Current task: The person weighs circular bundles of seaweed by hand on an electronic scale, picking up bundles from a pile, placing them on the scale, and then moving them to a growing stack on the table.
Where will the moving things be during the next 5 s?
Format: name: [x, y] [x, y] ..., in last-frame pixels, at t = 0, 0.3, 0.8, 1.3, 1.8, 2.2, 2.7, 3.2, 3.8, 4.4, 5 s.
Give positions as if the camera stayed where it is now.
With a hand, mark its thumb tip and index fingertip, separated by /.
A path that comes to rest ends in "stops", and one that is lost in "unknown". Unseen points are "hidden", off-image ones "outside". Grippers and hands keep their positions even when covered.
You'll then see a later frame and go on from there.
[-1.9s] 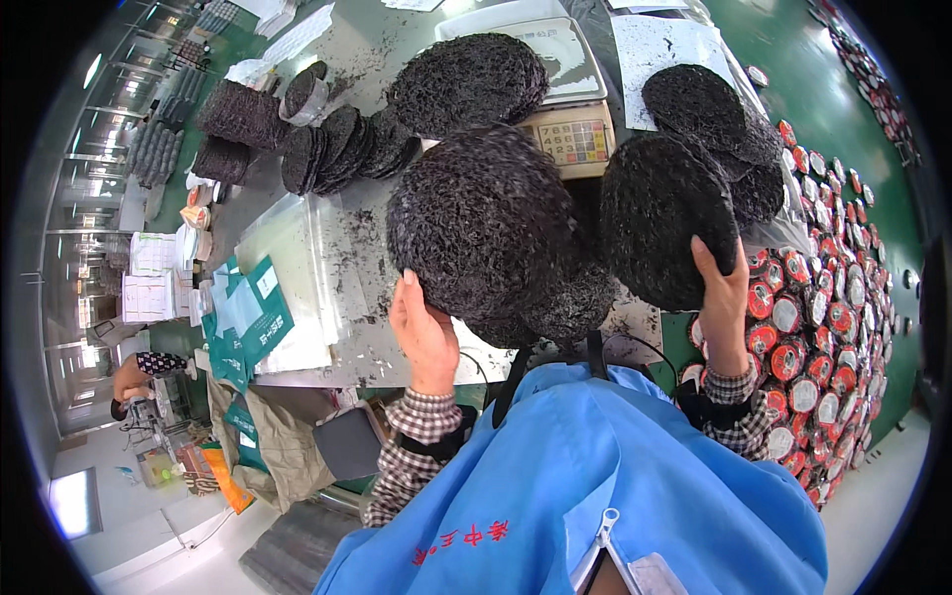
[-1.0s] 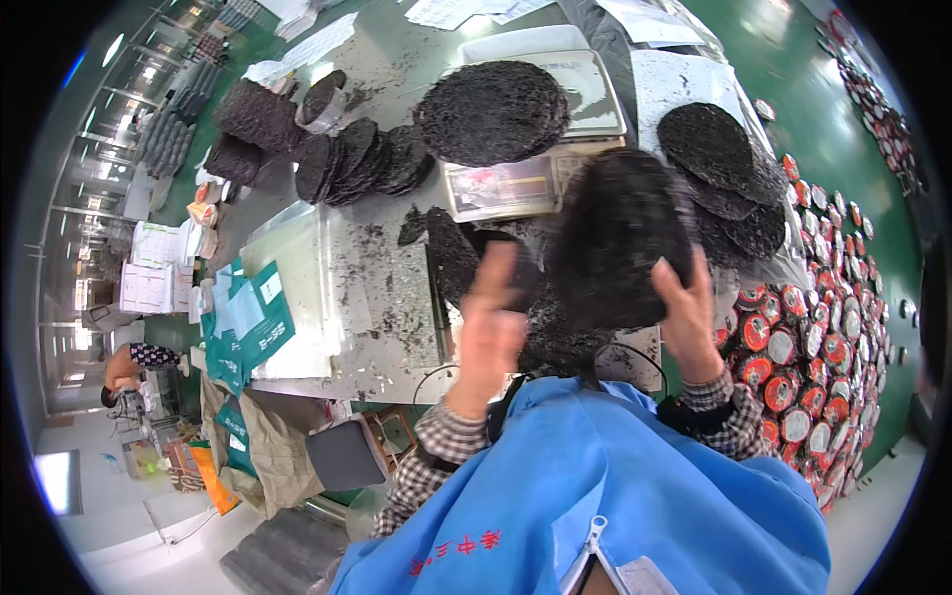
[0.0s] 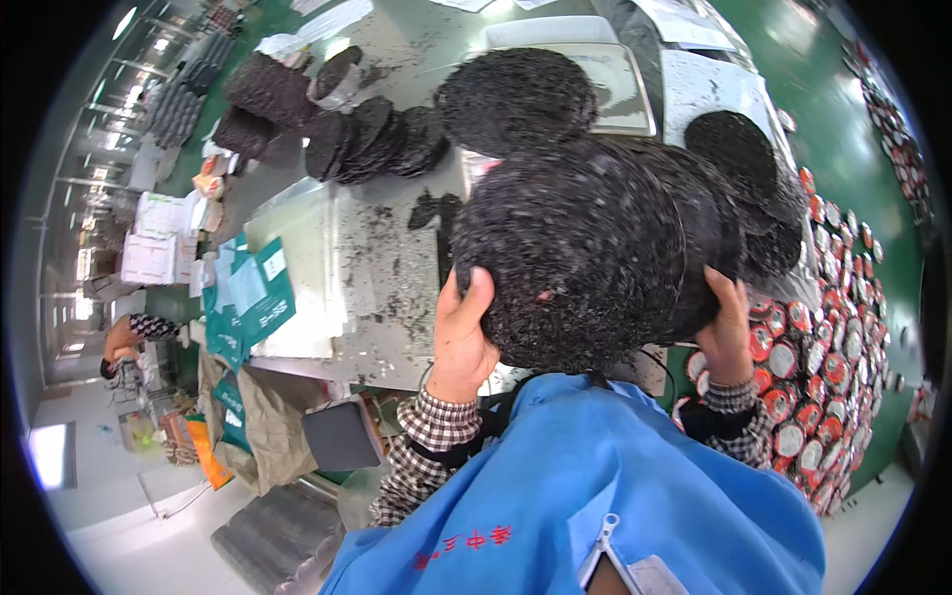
round dried seaweed bundle: [516, 101] [516, 101] [516, 101] [516, 101] [516, 101] [516, 101] [516, 101] [516, 101] [516, 101] [394, 137] [375, 217]
stack of round seaweed sheets: [677, 238] [647, 241] [657, 215] [675, 194] [709, 192] [705, 210] [665, 244] [739, 255] [632, 266] [557, 78] [555, 88]
left hand: [471, 267]/[491, 240] [553, 232]/[544, 188] [590, 196]/[601, 192] [549, 114]/[553, 115] [599, 77]/[590, 77] [491, 189]/[482, 169] [616, 321]/[642, 290] [404, 233]/[417, 214] [572, 266]/[544, 220] [365, 163]/[357, 155] [315, 258]/[334, 237]
right hand: [714, 272]/[704, 252] [708, 278]/[708, 231] [713, 224]/[698, 176] [738, 210]/[728, 183] [761, 226]/[760, 205] [741, 236]/[730, 213] [751, 284]/[732, 254] [787, 296]/[781, 273] [702, 270]/[713, 209] [603, 63]/[603, 72] [524, 203]/[502, 203]

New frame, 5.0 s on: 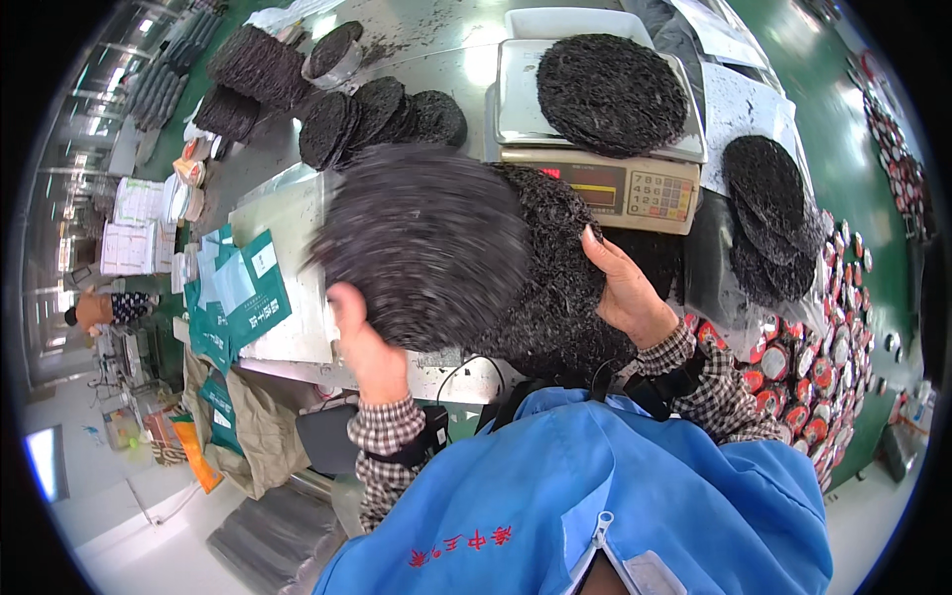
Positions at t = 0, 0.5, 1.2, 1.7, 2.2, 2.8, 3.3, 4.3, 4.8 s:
round dried seaweed bundle: [424, 247] [451, 253] [416, 99] [453, 107] stops
stack of round seaweed sheets: [611, 94] [611, 94] [611, 94] [611, 94] [676, 45] [737, 61] [715, 186] [764, 180] [755, 180]
small seaweed scrap: [440, 205] [440, 205] [440, 205] [445, 203] [562, 73] hidden hidden hidden hidden
left hand: [335, 286]/[353, 254] [396, 273]/[384, 278] [394, 110]/[384, 122] [452, 231]/[436, 214] [546, 92]/[532, 83] [542, 97]/[521, 88] [646, 143]/[649, 111] [574, 82]/[570, 78] [575, 73]/[549, 60]
right hand: [585, 232]/[554, 224] [503, 250]/[505, 212] [588, 283]/[587, 279] [665, 177]/[668, 157] [684, 93]/[707, 53] [787, 92]/[778, 80] [747, 169]/[741, 161] [717, 131]/[696, 112] [713, 133]/[691, 111]

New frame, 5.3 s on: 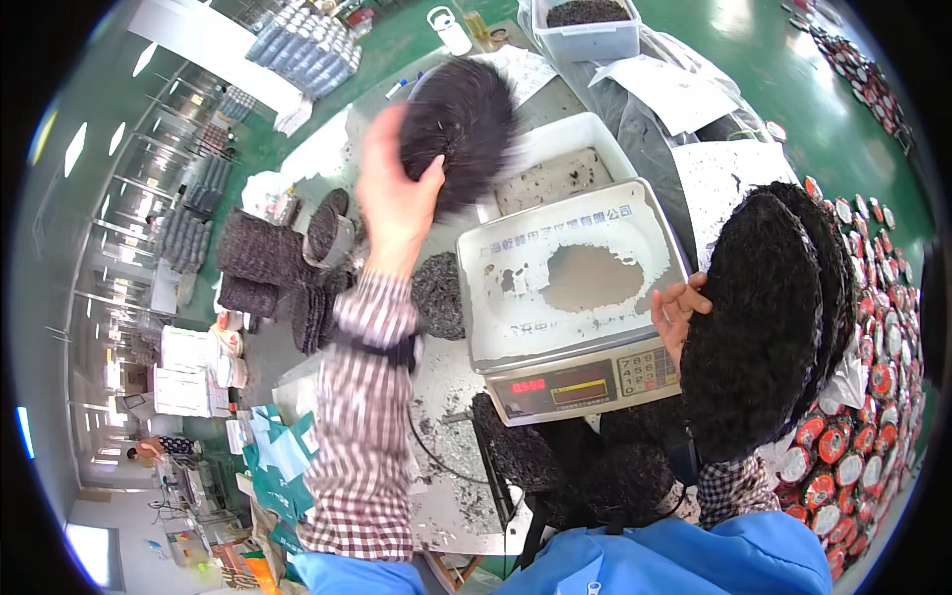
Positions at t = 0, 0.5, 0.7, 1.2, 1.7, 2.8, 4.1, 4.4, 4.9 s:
stack of round seaweed sheets: [765, 320] [747, 317] [746, 213] [676, 106] [728, 101] [546, 301] [546, 301] [546, 301] [586, 178]
round seaweed sheet: [455, 134] [419, 123] [452, 130] [427, 126] [472, 162] [552, 317] stops
torn seaweed strip: hidden hidden hidden hidden hidden hidden [558, 467] [417, 446] [512, 282]
left hand: [429, 168]/[402, 121] [413, 144]/[376, 95] [434, 153]/[398, 122] [440, 162]/[407, 134] [431, 205]/[401, 165] [477, 418]/[451, 406] [519, 465]/[512, 462] [395, 435]/[397, 429] [493, 281]/[482, 274]
right hand: [707, 296]/[699, 278] [721, 306]/[701, 290] [755, 223]/[720, 195] [693, 103]/[710, 93] [778, 132]/[780, 128] [665, 442]/[665, 407] [574, 486]/[579, 470] [567, 440]/[572, 388] [658, 258]/[656, 233]

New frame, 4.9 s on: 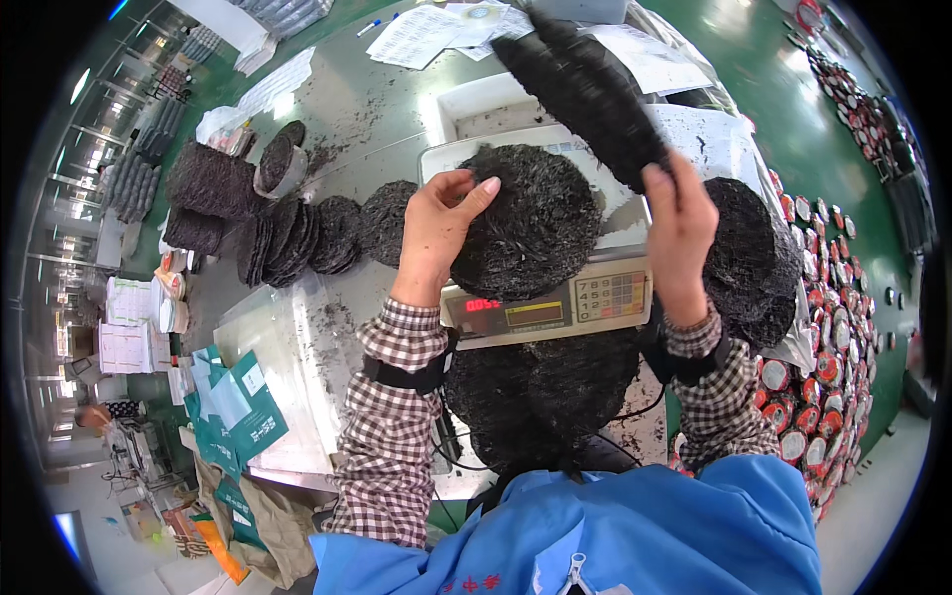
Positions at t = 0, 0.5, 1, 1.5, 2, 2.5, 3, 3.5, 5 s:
stack of round seaweed sheets: [583, 97] [514, 219] [369, 220] [362, 216] stops
round seaweed sheet: [578, 402] [578, 402] [578, 402] [578, 402] [557, 413] [580, 443] [632, 405] [643, 349] [610, 347]
left hand: [474, 179]/[461, 178] [360, 328]/[365, 320] [354, 256]/[346, 247] [374, 285]/[377, 285] [459, 410]/[442, 393] [598, 483]/[570, 440] [554, 450]/[530, 408] [400, 427]/[407, 377] [565, 370]/[528, 324]
right hand: [644, 172]/[645, 151] [715, 211]/[706, 185] [474, 261]/[501, 199] [597, 398]/[592, 378] [583, 420]/[580, 391] [623, 435]/[590, 424] [678, 446]/[670, 399] [686, 381]/[681, 346] [725, 346]/[713, 297]

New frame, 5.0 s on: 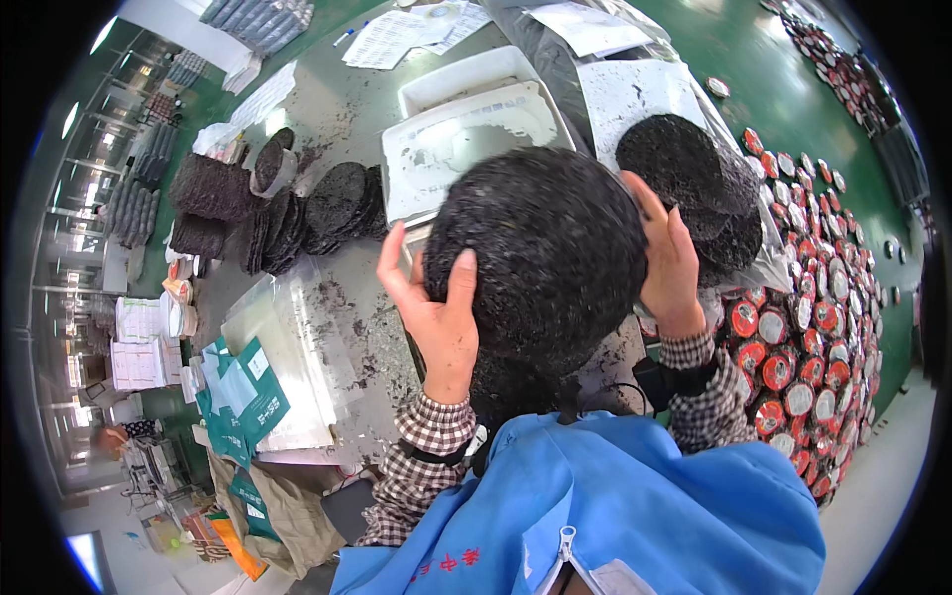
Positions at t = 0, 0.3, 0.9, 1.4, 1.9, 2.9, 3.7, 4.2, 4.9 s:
round seaweed sheet: [535, 253] [545, 254] [535, 209] [492, 139] stops
round seaweed sheet: hidden hidden hidden [505, 394] [472, 388] [533, 282] [549, 240] [558, 194] [559, 173]
left hand: [475, 257]/[441, 226] [500, 238]/[503, 223] [393, 129]/[373, 96] [481, 407]/[471, 410] [442, 402]/[442, 405] [459, 304]/[442, 275] [536, 265]/[540, 253] [523, 201]/[523, 194] [519, 182]/[522, 170]
right hand: [641, 229]/[622, 190] [595, 238]/[581, 222] [590, 178]/[575, 166] [583, 310]/[580, 288] [524, 397]/[508, 350] [621, 261]/[597, 243] [599, 238]/[581, 212] [598, 173]/[577, 162] [634, 167]/[620, 157]

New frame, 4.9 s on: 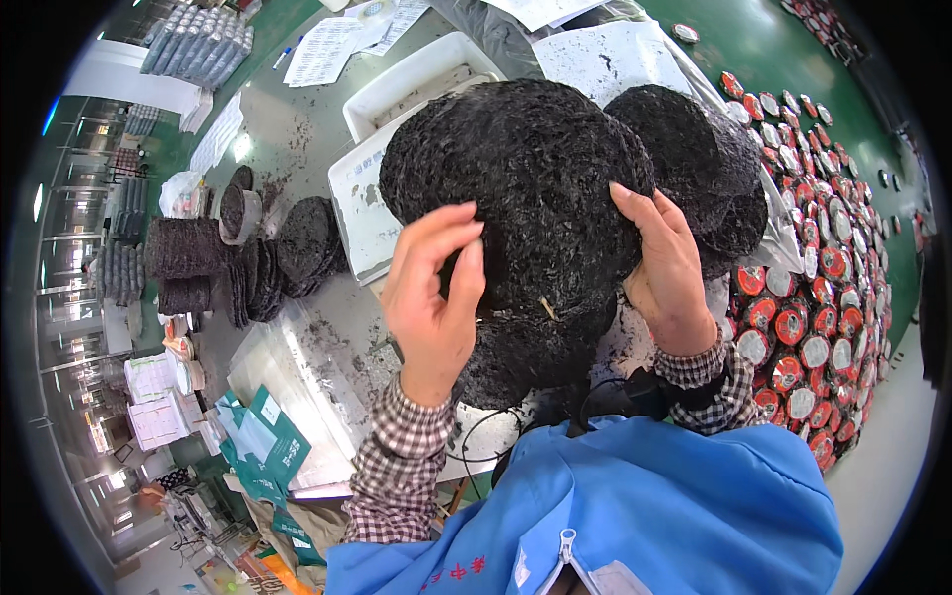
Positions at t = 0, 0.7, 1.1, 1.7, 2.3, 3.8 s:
round seaweed sheet: [528, 201] [423, 0] [468, 283] [530, 292] [407, 332] [436, 182]
left hand: [476, 245]/[477, 228] [449, 336]/[440, 317] [350, 330]/[342, 287] [264, 464]/[246, 431] [359, 408]/[324, 368] [364, 215]/[355, 203]
right hand: [620, 190]/[601, 176] [454, 6]/outside [592, 258]/[549, 243] [622, 279]/[593, 262] [504, 430]/[450, 387] [470, 156]/[491, 107]

